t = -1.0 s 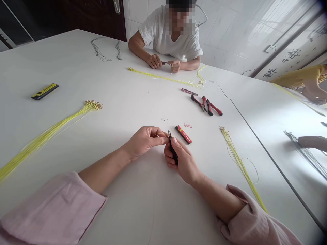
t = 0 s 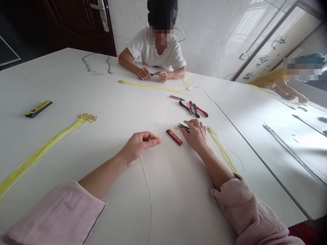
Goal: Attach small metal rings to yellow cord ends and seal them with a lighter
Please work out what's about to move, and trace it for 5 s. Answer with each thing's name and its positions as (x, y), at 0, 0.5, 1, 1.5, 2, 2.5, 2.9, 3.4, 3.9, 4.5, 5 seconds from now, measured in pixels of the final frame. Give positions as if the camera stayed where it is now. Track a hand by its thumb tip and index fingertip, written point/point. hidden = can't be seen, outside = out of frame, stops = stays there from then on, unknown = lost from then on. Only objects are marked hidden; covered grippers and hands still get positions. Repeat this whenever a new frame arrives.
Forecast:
red lighter: (174, 137) (175, 129) (169, 140) (169, 143) (169, 145) (169, 146) (169, 146) (171, 136) stops
left hand: (162, 140)/(159, 143) (162, 140)/(160, 143) (163, 141)/(160, 146) (165, 142)/(162, 148) (166, 144)/(162, 149) (165, 146)/(161, 150) (166, 146)/(161, 150) (162, 142)/(156, 147) (161, 143)/(157, 146) (161, 142)/(157, 146) (159, 139)/(159, 142)
right hand: (182, 128)/(184, 123) (175, 134)/(174, 134) (170, 131)/(167, 144) (168, 136)/(168, 146) (168, 139)/(168, 148) (169, 138)/(168, 149) (169, 138)/(168, 149) (167, 134)/(163, 140) (163, 137)/(166, 143) stops

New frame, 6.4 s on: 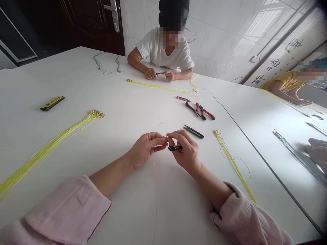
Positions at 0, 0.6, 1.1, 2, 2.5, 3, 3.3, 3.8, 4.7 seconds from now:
red lighter: (175, 148) (176, 147) (181, 142) (180, 143) (181, 139) (180, 136) (176, 141) (176, 143) (176, 145)
left hand: (167, 138)/(165, 144) (168, 139)/(166, 144) (166, 139)/(164, 144) (168, 141)/(164, 145) (167, 140)/(164, 145) (167, 139)/(165, 143) (168, 138)/(166, 143) (170, 141)/(169, 148) (172, 145)/(169, 151)
right hand: (172, 140)/(167, 137) (172, 142)/(168, 139) (169, 140)/(167, 139) (171, 140)/(169, 143) (169, 138)/(169, 142) (172, 136)/(175, 142) (179, 130)/(175, 146) (175, 135)/(173, 146) (177, 137)/(174, 149)

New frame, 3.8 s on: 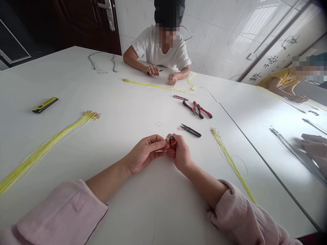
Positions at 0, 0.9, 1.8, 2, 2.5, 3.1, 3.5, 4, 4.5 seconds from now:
red lighter: (173, 143) (173, 145) (172, 145) (172, 145) (172, 145) (176, 137) stops
left hand: (167, 141)/(165, 148) (168, 145)/(165, 151) (168, 145)/(165, 151) (168, 145)/(165, 151) (168, 144)/(164, 151) (164, 140)/(162, 144) (163, 141)/(161, 145) stops
right hand: (172, 135)/(170, 146) (174, 136)/(171, 149) (172, 136)/(169, 149) (172, 136)/(170, 149) (172, 137)/(170, 149) (166, 137)/(165, 142) stops

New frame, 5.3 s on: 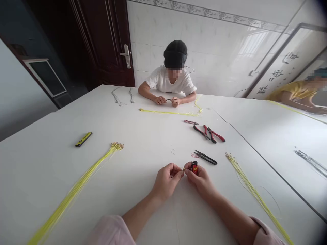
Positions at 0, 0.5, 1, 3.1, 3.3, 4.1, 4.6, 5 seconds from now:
red lighter: (194, 168) (192, 166) (144, 143) (149, 115) (205, 96) (230, 147) (232, 144) (258, 107)
single yellow cord with metal ring: (177, 211) (133, 204) (45, 213) hidden hidden hidden hidden hidden
left hand: (183, 172)/(181, 176) (152, 179)/(152, 174) outside unknown
right hand: (185, 168)/(186, 171) (184, 168)/(187, 172) (137, 153)/(139, 149) (145, 121)/(148, 119) (198, 104)/(201, 103) (228, 155)/(231, 154) (230, 151)/(234, 151) (248, 120)/(250, 120)

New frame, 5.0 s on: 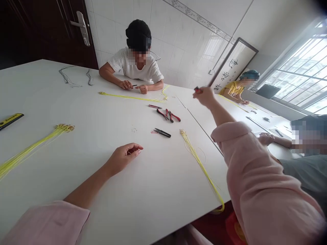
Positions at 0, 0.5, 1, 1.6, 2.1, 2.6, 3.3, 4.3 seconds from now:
red lighter: (198, 91) (241, 1) outside (211, 89) (204, 67) outside (145, 131) (143, 136)
single yellow cord with metal ring: (198, 150) (200, 147) (199, 150) (174, 140) (168, 145) (152, 159) (127, 144) (132, 148)
left hand: (143, 150)/(143, 151) (141, 151)/(143, 150) (142, 152)/(143, 151) (142, 152)/(143, 152) (142, 152)/(143, 152) (122, 135)/(123, 135) (122, 138)/(126, 137) (126, 140)/(128, 141)
right hand: (192, 101)/(194, 101) (226, 31)/(237, 20) (256, 22)/(268, 19) (208, 99)/(209, 96) unknown

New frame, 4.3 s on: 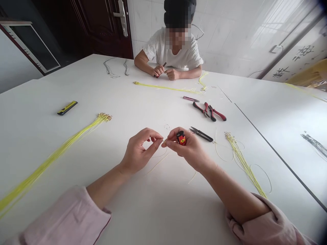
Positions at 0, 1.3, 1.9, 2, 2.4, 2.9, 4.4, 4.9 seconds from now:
red lighter: (181, 139) (178, 139) (175, 142) (175, 141) (184, 134) (180, 136) (191, 132) (184, 139)
single yellow cord with metal ring: (166, 152) (167, 154) (167, 154) (166, 154) (167, 152) (167, 155) (161, 158) (159, 161)
left hand: (160, 140)/(162, 141) (165, 146)/(166, 147) (165, 145)/(165, 147) (165, 145)/(165, 147) (164, 143)/(162, 147) (167, 147)/(165, 151) (164, 138)/(162, 142) (165, 139)/(164, 142)
right hand: (167, 142)/(170, 141) (169, 144)/(175, 151) (169, 145)/(173, 149) (168, 145)/(173, 150) (174, 136)/(177, 143) (173, 140)/(178, 146) (177, 134)/(178, 138) (168, 143)/(173, 148)

